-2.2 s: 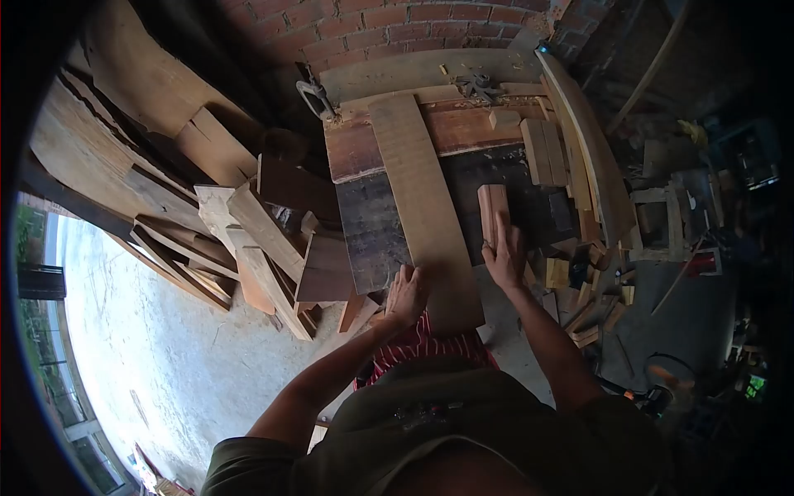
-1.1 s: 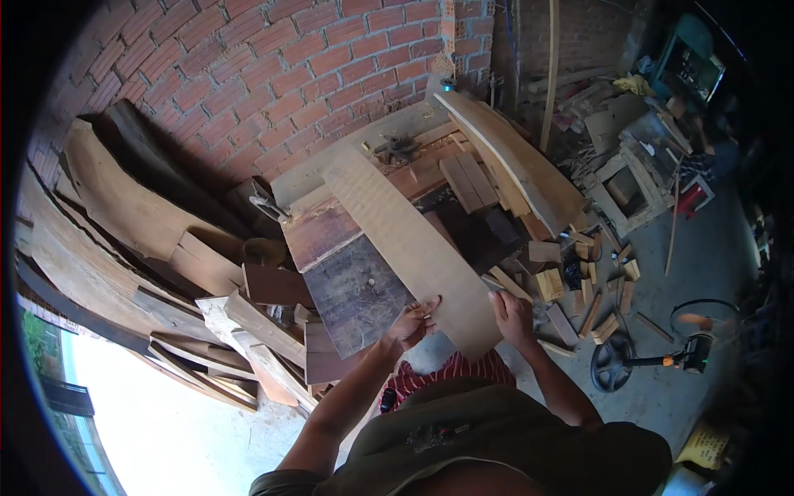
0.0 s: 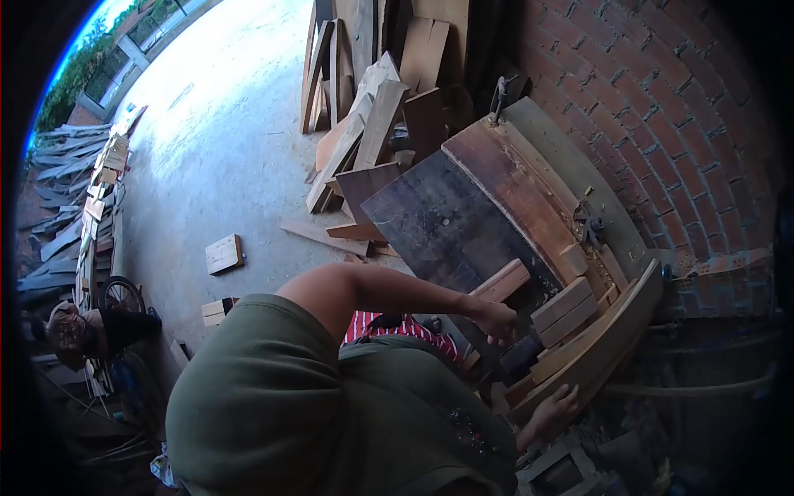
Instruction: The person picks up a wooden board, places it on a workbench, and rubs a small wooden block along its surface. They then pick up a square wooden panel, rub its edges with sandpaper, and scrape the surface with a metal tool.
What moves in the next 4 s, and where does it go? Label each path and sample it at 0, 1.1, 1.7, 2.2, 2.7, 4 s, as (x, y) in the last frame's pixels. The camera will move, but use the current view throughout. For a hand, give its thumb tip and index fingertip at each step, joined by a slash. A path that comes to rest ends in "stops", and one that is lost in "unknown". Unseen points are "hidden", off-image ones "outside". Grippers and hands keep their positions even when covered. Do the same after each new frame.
long narrow wooden plank: (335, 161) (335, 161) (342, 148) (349, 152) (302, 166) (369, 200)
left hand: (508, 342)/(512, 342) (343, 200)/(347, 203) (355, 134)/(351, 119) (367, 135)/(364, 111) (312, 159)/(313, 142) (215, 252)/(209, 230)

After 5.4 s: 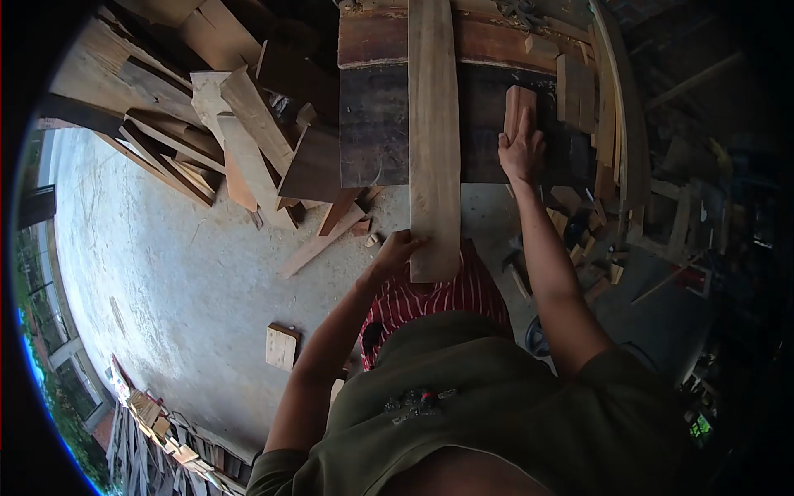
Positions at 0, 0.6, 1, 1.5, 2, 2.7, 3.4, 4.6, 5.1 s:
long narrow wooden plank: (434, 136) (428, 113) (415, 120) (413, 124) (397, 161) (395, 149) (397, 146) (419, 115) (433, 120)
small reddish wooden sanding block: (520, 118) (441, 185) (437, 191) (437, 191) (437, 191) (437, 191) (437, 191) (437, 191) (435, 181)
red plastic stool: (374, 294) (374, 294) (374, 294) (454, 298) (451, 298) (465, 320) (466, 322) (473, 331) hidden
left hand: (425, 238)/(427, 239) (421, 231)/(419, 235) (418, 232)/(418, 236) (417, 234)/(415, 234) (414, 232)/(414, 233) (413, 233)/(411, 235) (413, 232)/(410, 232) (414, 231)/(415, 234) (404, 227)/(399, 207)
right hand: (502, 138)/(527, 111) (430, 209)/(446, 172) (504, 268)/(511, 258) (434, 316)/(441, 304) (440, 300)/(451, 293) (464, 330)/(479, 322) (437, 347)/(464, 327) (480, 238)/(508, 221) (424, 216)/(442, 180)

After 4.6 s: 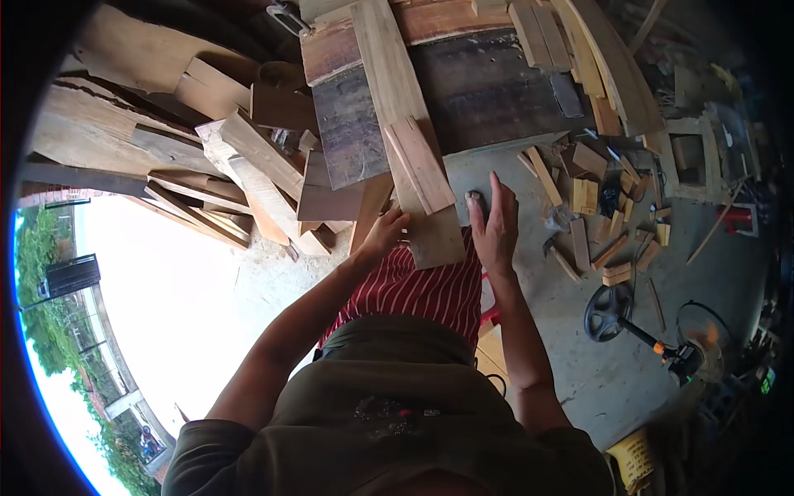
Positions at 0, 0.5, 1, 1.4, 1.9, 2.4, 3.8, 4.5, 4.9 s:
small reddish wooden sanding block: (418, 165) (411, 157) (398, 47) (398, 6) (393, 113) (355, 20) (401, 133) (384, 52) (383, 93)
left hand: (407, 213)/(412, 219) (391, 209)/(386, 193) (395, 60)/(385, 36) (395, 13)/outside (394, 139)/(373, 105) (354, 28)/(338, 11) (404, 174)/(385, 126) (383, 76)/(365, 45) (390, 120)/(364, 86)
right hand: (471, 201)/(496, 174) (408, 193)/(409, 149) (394, 75)/(405, 45) (384, 23)/outside (396, 151)/(385, 103) (355, 42)/(345, 12) (406, 181)/(393, 125) (382, 88)/(373, 39) (394, 131)/(377, 83)

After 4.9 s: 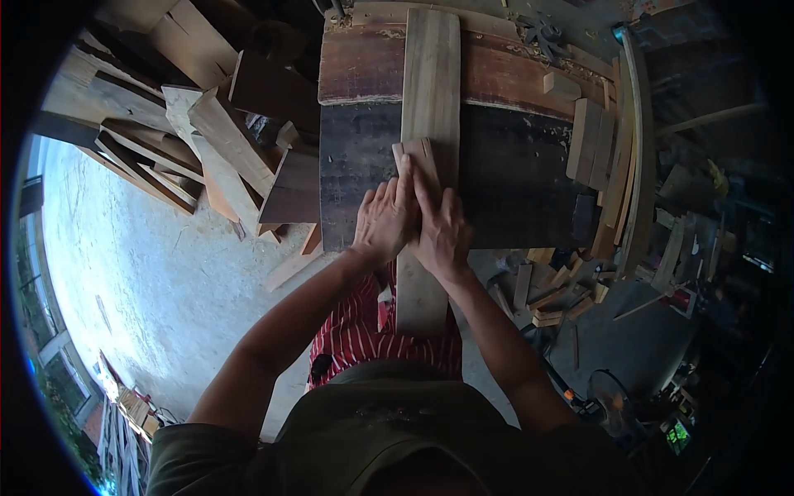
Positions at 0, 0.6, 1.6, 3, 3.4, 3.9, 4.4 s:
long narrow wooden plank: (428, 161) (428, 161) (361, 189) (426, 189) (426, 209) (430, 193) (429, 151)
small reddish wooden sanding block: (419, 174) (429, 194) (535, 222) (535, 222) (535, 222) (535, 210) (420, 200)
left hand: (416, 208)/(400, 156) (423, 222)/(410, 171) (330, 278)/(329, 266) (348, 332)/(359, 317) (374, 319)/(379, 300) (403, 283)/(404, 285) (416, 214)/(392, 178)
right hand: (414, 220)/(421, 167) (423, 238)/(432, 188) (429, 265)/(449, 240) (442, 195)/(463, 182) (488, 224)/(509, 208) (513, 225)/(552, 208) (409, 246)/(425, 204)

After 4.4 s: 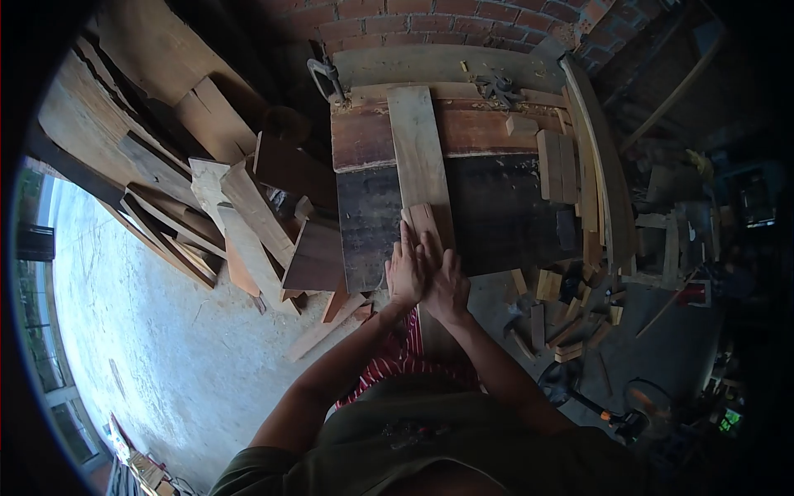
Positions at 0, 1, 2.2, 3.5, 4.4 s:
small reddish wooden sanding block: (423, 236) (436, 240) (417, 212) (430, 102) (412, 164)
left hand: (422, 247)/(399, 222) (437, 261)/(411, 227) (420, 238)/(391, 206) (426, 105)/(409, 83) (412, 182)/(387, 156)
right hand: (420, 275)/(427, 235) (431, 278)/(438, 238) (420, 253)/(417, 212) (420, 125)/(429, 94) (417, 203)/(412, 162)

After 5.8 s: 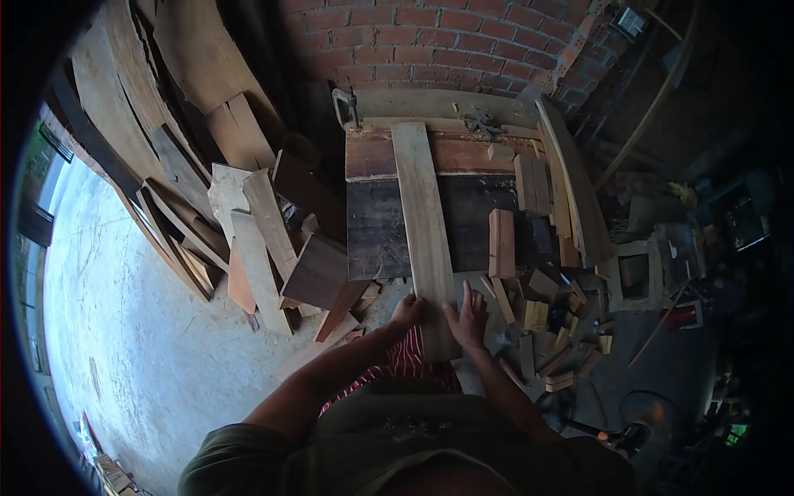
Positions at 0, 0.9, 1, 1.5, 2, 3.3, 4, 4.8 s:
small reddish wooden sanding block: (501, 243) (501, 243) (501, 243) (501, 243) (500, 235) (405, 144) (433, 133) (417, 239)
left hand: (423, 296)/(423, 299) (429, 303)/(433, 292) (431, 292)/(434, 281) (417, 309)/(416, 316) (409, 312)/(405, 315) (405, 145)/(385, 135) (432, 134)/(417, 122) (418, 250)/(392, 231)
right hand: (445, 306)/(467, 281) (443, 334)/(457, 334) (442, 325)/(455, 327) (433, 313)/(445, 310) (487, 250)/(509, 226) (397, 162)/(406, 135) (425, 154)/(436, 126) (420, 262)/(420, 229)

